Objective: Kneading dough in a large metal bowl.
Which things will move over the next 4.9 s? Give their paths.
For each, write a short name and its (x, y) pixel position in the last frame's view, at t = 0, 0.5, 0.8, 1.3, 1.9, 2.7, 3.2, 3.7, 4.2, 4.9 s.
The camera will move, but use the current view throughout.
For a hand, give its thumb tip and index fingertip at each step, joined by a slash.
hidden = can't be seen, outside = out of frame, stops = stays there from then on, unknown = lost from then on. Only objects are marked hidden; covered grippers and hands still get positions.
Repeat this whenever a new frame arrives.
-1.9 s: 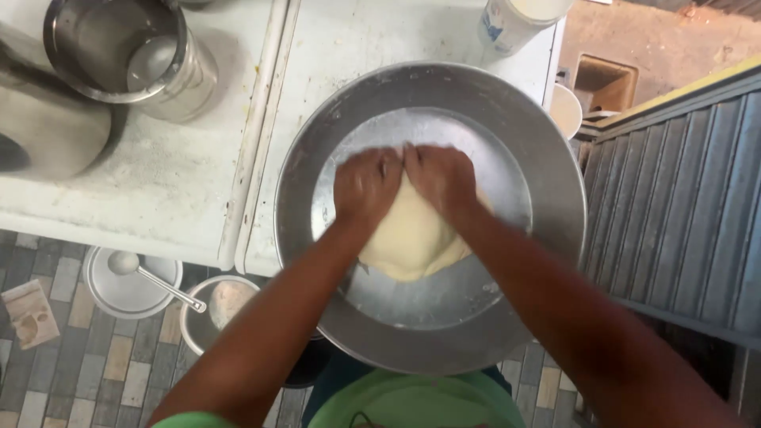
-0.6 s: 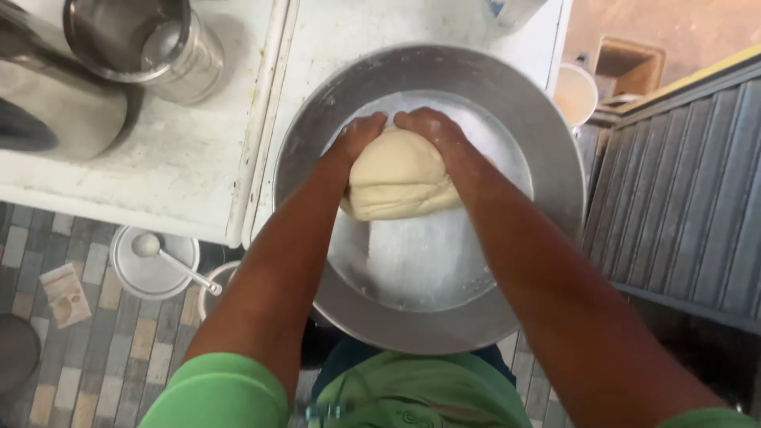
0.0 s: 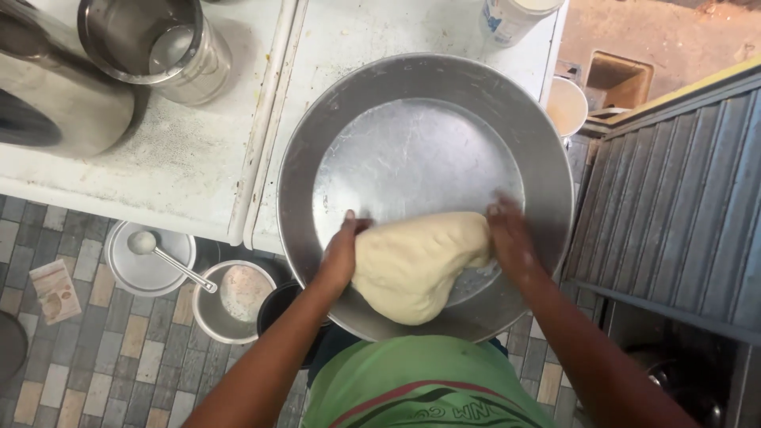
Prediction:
pale dough lump: (416, 262) (426, 221) (419, 168) (425, 148) (434, 156) (431, 146) (426, 176) (449, 215) (410, 207) (397, 202)
large metal bowl: (426, 200) (426, 200) (426, 200) (426, 200) (426, 200) (426, 200) (426, 200) (439, 203) (403, 178) (416, 185)
left hand: (352, 218)/(363, 220) (344, 174)/(365, 199) (375, 161)/(370, 147) (404, 102)/(394, 97) (408, 119)/(401, 102) (395, 104)/(387, 108) (423, 193)/(413, 184) (348, 227)/(342, 207) (310, 208)/(279, 190) (296, 219)/(292, 205)
right hand: (482, 218)/(480, 202) (503, 179)/(500, 177) (454, 154)/(463, 132) (395, 113)/(398, 109) (399, 123)/(405, 107) (395, 116)/(400, 96) (416, 187)/(421, 162) (436, 249)/(450, 221) (402, 188)/(406, 166) (338, 198)/(351, 180)

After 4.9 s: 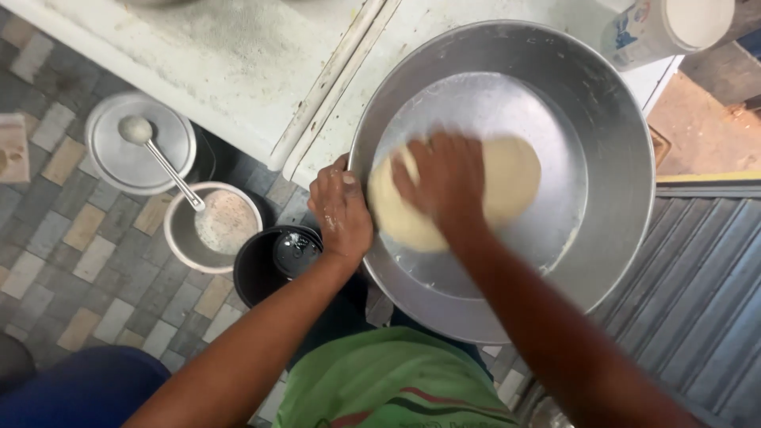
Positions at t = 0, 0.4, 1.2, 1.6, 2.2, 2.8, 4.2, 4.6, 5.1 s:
pale dough lump: (454, 190) (451, 202) (447, 177) (453, 230) (496, 265) (499, 275) (503, 270) (509, 273) (694, 278)
large metal bowl: (501, 183) (504, 187) (500, 165) (496, 184) (488, 184) (504, 220) (494, 201) stops
left hand: (352, 173)/(346, 155) (354, 177)/(352, 161) (347, 165)/(347, 155) (362, 165)/(347, 156) (362, 176)/(349, 162) (375, 190)/(363, 183) (460, 257)/(435, 228) (508, 242)/(463, 248) outside
right hand: (400, 165)/(418, 150) (389, 201)/(406, 180) (383, 187)/(399, 167) (413, 285)/(418, 258) (535, 301)/(532, 298) (528, 275)/(560, 237) (591, 212)/(582, 216) (560, 210)/(538, 222) (689, 240)/(662, 221)

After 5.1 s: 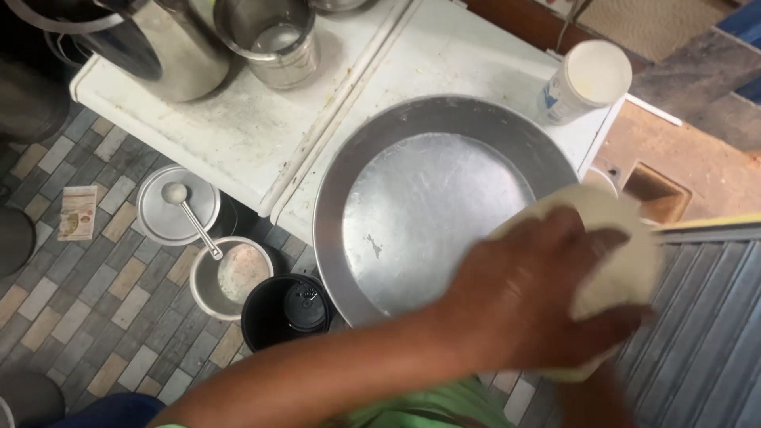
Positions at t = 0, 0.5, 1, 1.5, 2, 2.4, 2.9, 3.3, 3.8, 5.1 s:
pale dough lump: (589, 273) (434, 217) (432, 221) (428, 217) (438, 226) (431, 228) (432, 227) (440, 220) (443, 219) (487, 229)
left hand: (635, 332)/(603, 233) (396, 210)/(397, 189) (408, 161)/(415, 166) (423, 172)/(418, 161) (409, 167)/(415, 160) (407, 175)/(411, 168) (401, 179)/(401, 170) (409, 176)/(413, 159) (463, 180)/(435, 143) (523, 190)/(490, 157)
right hand: (596, 244)/(577, 230) (444, 219)/(457, 198) (461, 162)/(455, 161) (436, 183)/(450, 157) (508, 195)/(525, 166) (471, 195)/(485, 167) (507, 204)/(493, 191) (502, 171)/(488, 157) (481, 174)/(475, 162) (459, 262)/(533, 231)

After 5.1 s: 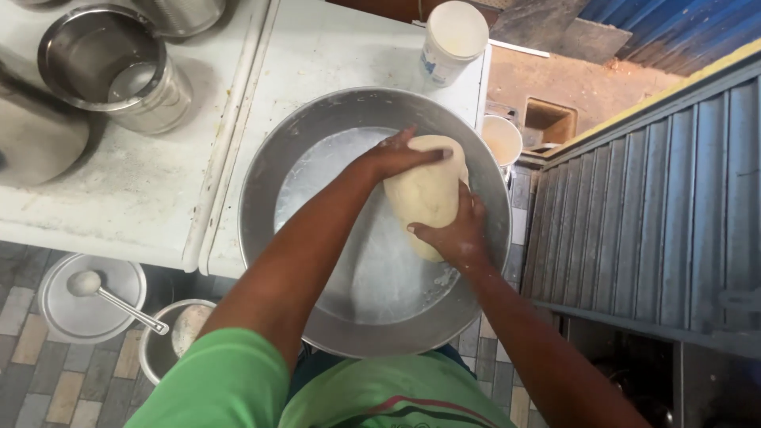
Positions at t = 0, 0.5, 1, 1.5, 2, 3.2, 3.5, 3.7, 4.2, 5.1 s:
pale dough lump: (427, 194) (378, 240) (388, 241) (335, 236) (340, 227) (387, 219) (381, 225) (378, 253) (372, 225) (374, 223)
left hand: (442, 148)/(405, 127) (374, 253)/(337, 217) (375, 231)/(344, 203) (315, 214)/(315, 203) (333, 215)/(287, 192) (397, 187)/(377, 169) (383, 163)/(361, 157) (373, 228)/(355, 175) (364, 230)/(367, 172) (369, 244)/(370, 179)
right hand: (412, 232)/(465, 181) (402, 299)/(407, 241) (432, 203)/(427, 214) (321, 224)/(326, 190) (319, 202)/(316, 182) (396, 179)/(398, 167) (382, 151)/(390, 162) (390, 226)/(395, 190) (384, 216)/(383, 172) (388, 230)/(387, 176)

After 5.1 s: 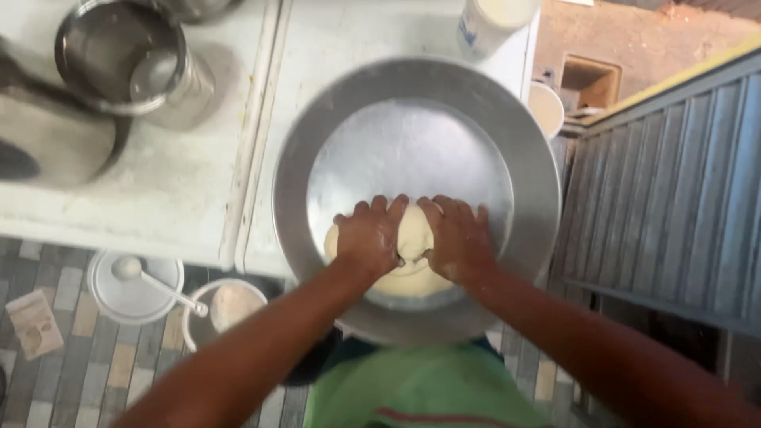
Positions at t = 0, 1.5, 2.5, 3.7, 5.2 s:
pale dough lump: (409, 251) (427, 292) (417, 309) (425, 294) (393, 260)
left hand: (404, 273)/(404, 204) (407, 316)/(413, 272) (381, 346)/(391, 294) (360, 358)/(376, 267) (360, 288)/(326, 255)
right hand: (424, 258)/(423, 201) (462, 314)/(456, 263) (454, 337)/(443, 284) (488, 311)/(455, 230) (444, 331)/(455, 260)

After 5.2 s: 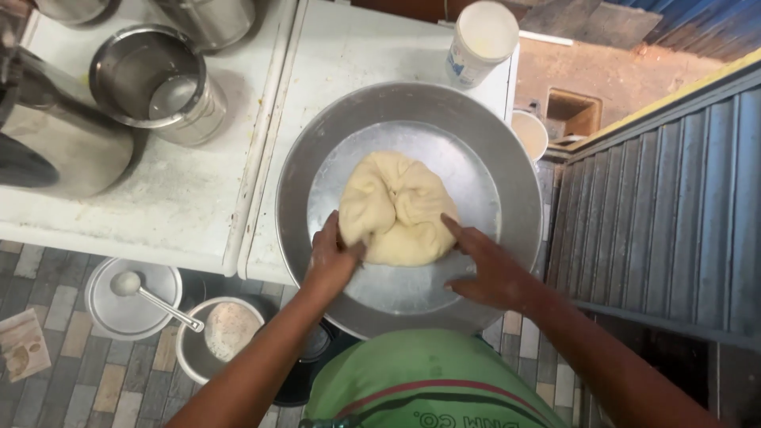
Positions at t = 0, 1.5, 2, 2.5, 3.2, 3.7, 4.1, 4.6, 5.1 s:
pale dough lump: (397, 209) (410, 193) (416, 188) (411, 152) (410, 184) (407, 187) (411, 190) (407, 159) (420, 198)
left hand: (367, 235)/(334, 209) (409, 139)/(402, 168) (398, 270)/(398, 209) (398, 179)/(393, 138) (386, 209)/(396, 205) (394, 224)/(377, 172) (393, 253)/(402, 217) (387, 183)/(389, 132) (401, 237)/(407, 219)
right hand: (445, 269)/(453, 208) (405, 169)/(424, 172) (418, 276)/(421, 211) (410, 174)/(415, 138) (431, 209)/(414, 197) (434, 243)/(419, 182) (417, 264)/(419, 218) (412, 187)/(412, 128) (433, 238)/(431, 219)

